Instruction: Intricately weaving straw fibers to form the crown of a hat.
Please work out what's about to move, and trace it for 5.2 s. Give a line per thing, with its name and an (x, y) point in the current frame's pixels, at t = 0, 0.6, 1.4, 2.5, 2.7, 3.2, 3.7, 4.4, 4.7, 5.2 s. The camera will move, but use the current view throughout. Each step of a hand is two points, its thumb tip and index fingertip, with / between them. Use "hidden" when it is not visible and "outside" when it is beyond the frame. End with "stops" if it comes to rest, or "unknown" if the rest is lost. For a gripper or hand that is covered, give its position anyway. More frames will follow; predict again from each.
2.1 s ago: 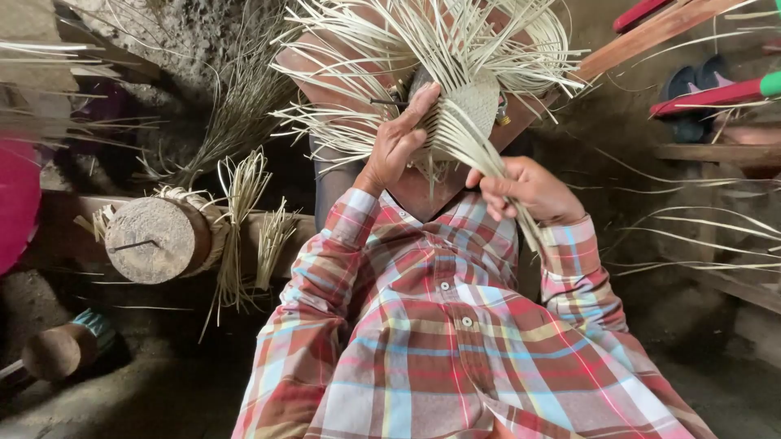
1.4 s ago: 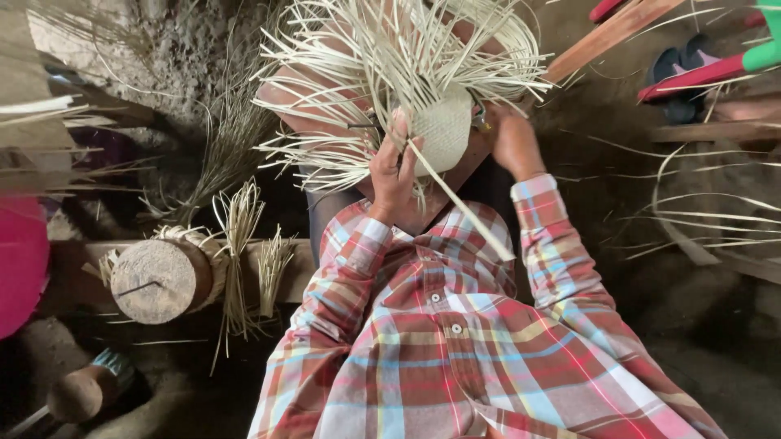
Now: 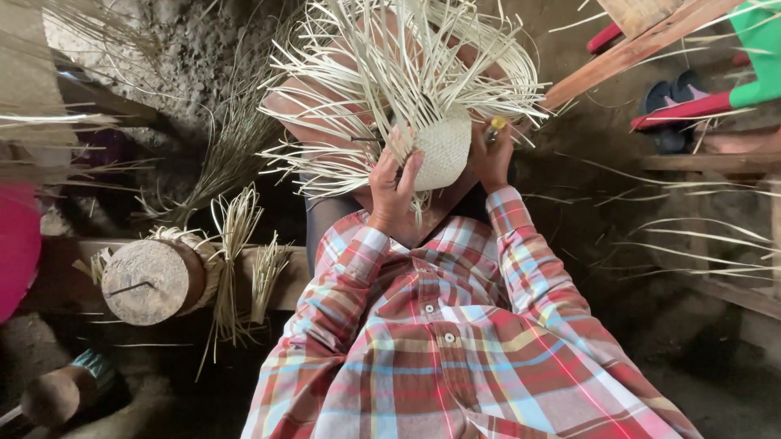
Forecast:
partly woven straw hat crown: (436, 144) (434, 146) (429, 139) stops
small glass bottle with yellow cap: (492, 133) (480, 144) (474, 137) (469, 133) (444, 72) (446, 82) (465, 86) (433, 59) (457, 142) (459, 152)
right hand: (476, 126)/(487, 119) (474, 131)/(467, 134) (483, 143)/(469, 127) (486, 125)/(467, 123) (461, 42)/(437, 61) (467, 60)/(441, 77) (478, 63)/(460, 72) (447, 28)/(434, 51) (473, 152)/(454, 130) (476, 154)/(455, 142)

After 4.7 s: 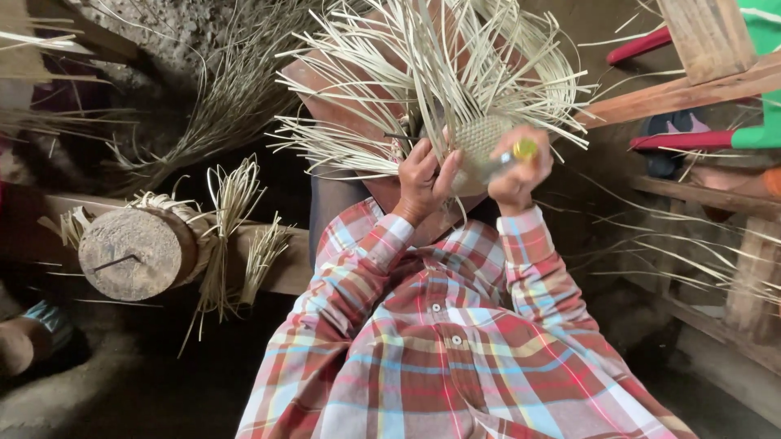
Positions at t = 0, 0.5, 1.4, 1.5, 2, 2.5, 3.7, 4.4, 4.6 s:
small glass bottle with yellow cap: (503, 161) (506, 174) (492, 79) (505, 122) (482, 83) (490, 82) (518, 110) (534, 148) (524, 92)
left hand: (458, 154)/(453, 155) (459, 153)/(455, 143) (456, 150)/(450, 160) (457, 148)/(450, 127) (459, 157)/(452, 142) (460, 159)/(454, 146) (464, 148)/(443, 166) (465, 148)/(460, 139) (466, 148)/(459, 150)
right hand: (527, 181)/(502, 147) (533, 185)/(502, 162) (519, 61)/(496, 59) (539, 130)/(506, 116) (505, 61)/(484, 69) (518, 70)/(487, 68) (547, 118)/(515, 97) (561, 164)/(534, 128) (542, 75)/(525, 84)

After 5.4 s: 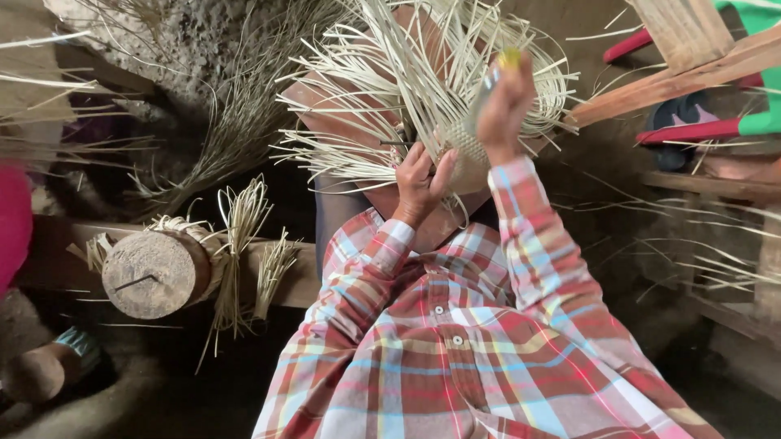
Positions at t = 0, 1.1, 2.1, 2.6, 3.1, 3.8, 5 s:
small glass bottle with yellow cap: (489, 88) (473, 80) (494, 188) (508, 189) (511, 159) (501, 153) (490, 99)
left hand: (452, 153)/(447, 151) (454, 154)/(435, 173) (469, 183)/(446, 156) (478, 151)/(450, 134) (473, 188)/(442, 126) (469, 181)/(445, 126) (471, 195)/(440, 124)
right hand: (509, 66)/(490, 69) (498, 67)/(478, 56) (511, 128)/(495, 124) (510, 115)/(489, 128) (531, 165)/(509, 143) (531, 159)/(500, 142) (505, 79)/(492, 96)

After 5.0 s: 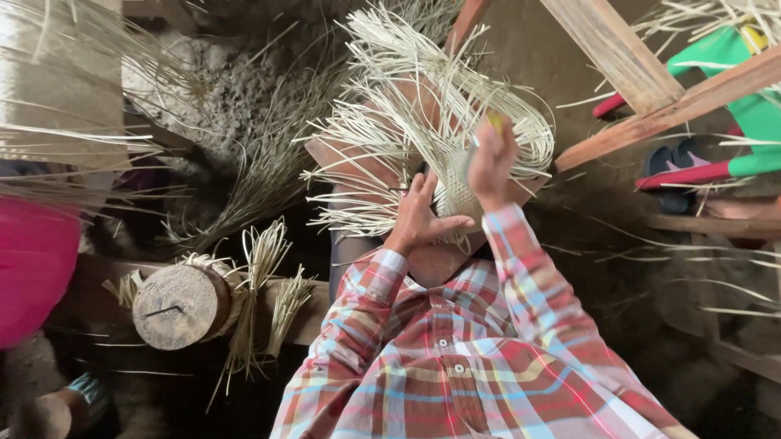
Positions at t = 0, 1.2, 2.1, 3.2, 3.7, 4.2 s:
small glass bottle with yellow cap: (478, 141) (495, 166) (465, 149) (482, 177) (482, 199) (478, 196)
right hand: (489, 125)/(480, 140) (515, 154)/(493, 157) (474, 131)/(464, 140) (502, 170)/(482, 170) (500, 201)/(484, 190) (496, 189)/(479, 186)

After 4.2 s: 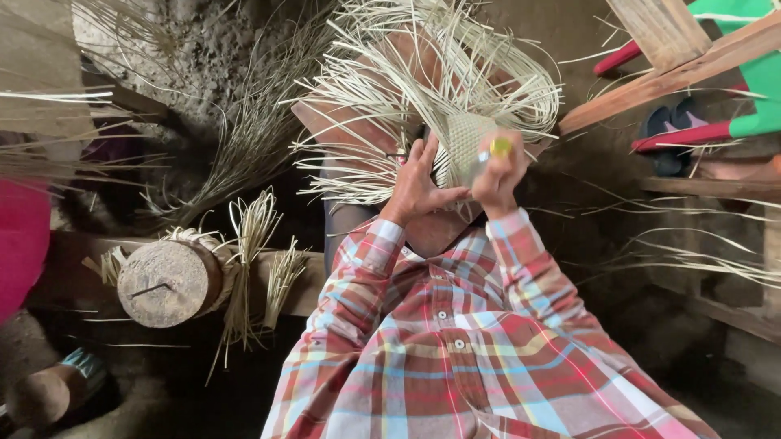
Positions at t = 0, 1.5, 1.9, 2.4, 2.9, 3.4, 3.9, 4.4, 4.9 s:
small glass bottle with yellow cap: (484, 159) (453, 106) (463, 136) (486, 162) (495, 167) (476, 89) (453, 75) (454, 82) (510, 191)
left hand: (467, 195)/(435, 127) (468, 195)/(444, 142) (467, 198)/(441, 135) (468, 197)/(439, 130) (468, 200)/(440, 130) (471, 195)/(443, 133) (471, 192)/(447, 138) (467, 196)/(440, 129) (471, 196)/(441, 131)
right hand: (504, 151)/(484, 148) (458, 91)/(456, 87) (470, 125)/(465, 115) (499, 150)/(485, 148) (512, 182)/(492, 153) (490, 64)/(473, 72) (465, 43)/(455, 63) (457, 60)/(453, 65) (510, 135)/(497, 145)

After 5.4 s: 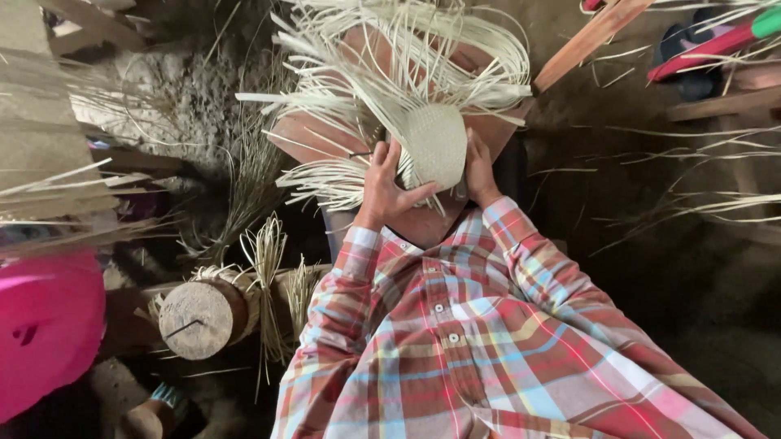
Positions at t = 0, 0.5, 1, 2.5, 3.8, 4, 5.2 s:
small glass bottle with yellow cap: (461, 187) (450, 125) (459, 107) (406, 64) (429, 94) (428, 115) (424, 119)
right hand: (465, 127)/(449, 127) (456, 100)/(449, 113) (478, 88)/(459, 94) (406, 17)/(416, 59) (444, 76)/(427, 87) (442, 110)/(423, 107) (440, 120)/(427, 103)

